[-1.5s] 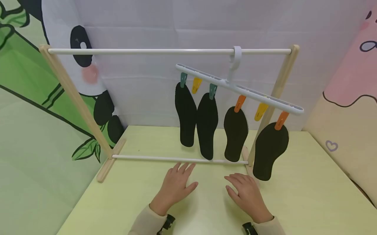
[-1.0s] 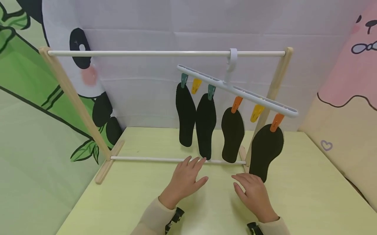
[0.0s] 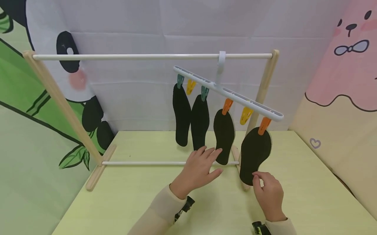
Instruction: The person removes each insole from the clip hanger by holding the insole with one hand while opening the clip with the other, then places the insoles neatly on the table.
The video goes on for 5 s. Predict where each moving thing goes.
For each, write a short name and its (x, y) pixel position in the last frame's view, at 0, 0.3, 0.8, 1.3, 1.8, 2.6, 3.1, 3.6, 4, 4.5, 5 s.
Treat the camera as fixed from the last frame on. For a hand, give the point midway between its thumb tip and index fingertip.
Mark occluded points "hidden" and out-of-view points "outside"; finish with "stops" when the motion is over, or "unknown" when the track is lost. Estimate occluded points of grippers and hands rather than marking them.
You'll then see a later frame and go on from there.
black insole: (254, 154) (254, 154) (252, 156) (252, 156) (250, 157) (248, 158) (247, 160) (246, 160) (246, 161) (243, 162) (242, 165)
left hand: (216, 159) (219, 159) (222, 155) (223, 152) (223, 149) (230, 146) (233, 144) (238, 144) (242, 142) (244, 139) (249, 136)
right hand: (249, 174) (252, 170) (252, 166) (250, 167) (242, 170) (241, 174) (238, 174) (236, 173) (235, 173) (231, 175) (231, 176)

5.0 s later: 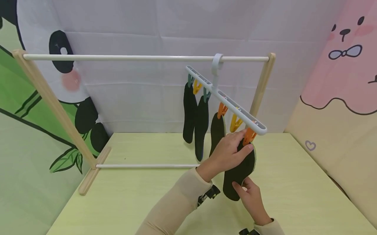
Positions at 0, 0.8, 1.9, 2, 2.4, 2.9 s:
black insole: (239, 168) (239, 169) (241, 167) (243, 165) (240, 164) (234, 162)
white clip hanger with colored clips: (218, 93) (218, 94) (218, 94) (218, 95) (212, 94) (200, 94)
left hand: (246, 138) (245, 131) (246, 131) (246, 129) (243, 126) (236, 123)

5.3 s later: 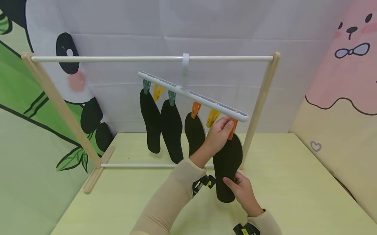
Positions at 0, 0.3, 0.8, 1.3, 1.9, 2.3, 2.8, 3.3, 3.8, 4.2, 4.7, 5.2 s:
right hand: (217, 174) (220, 169) stops

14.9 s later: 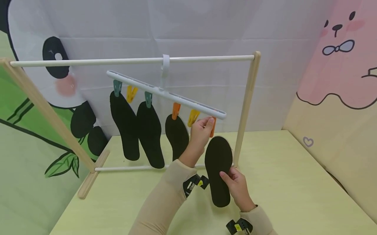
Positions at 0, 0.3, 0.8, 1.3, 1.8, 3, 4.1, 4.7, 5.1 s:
black insole: (219, 170) (220, 170) (221, 171) (221, 171) (224, 173) (228, 173) (233, 174) stops
right hand: (214, 170) (215, 169) (216, 171) (216, 171) (220, 173) (224, 173) (228, 173) stops

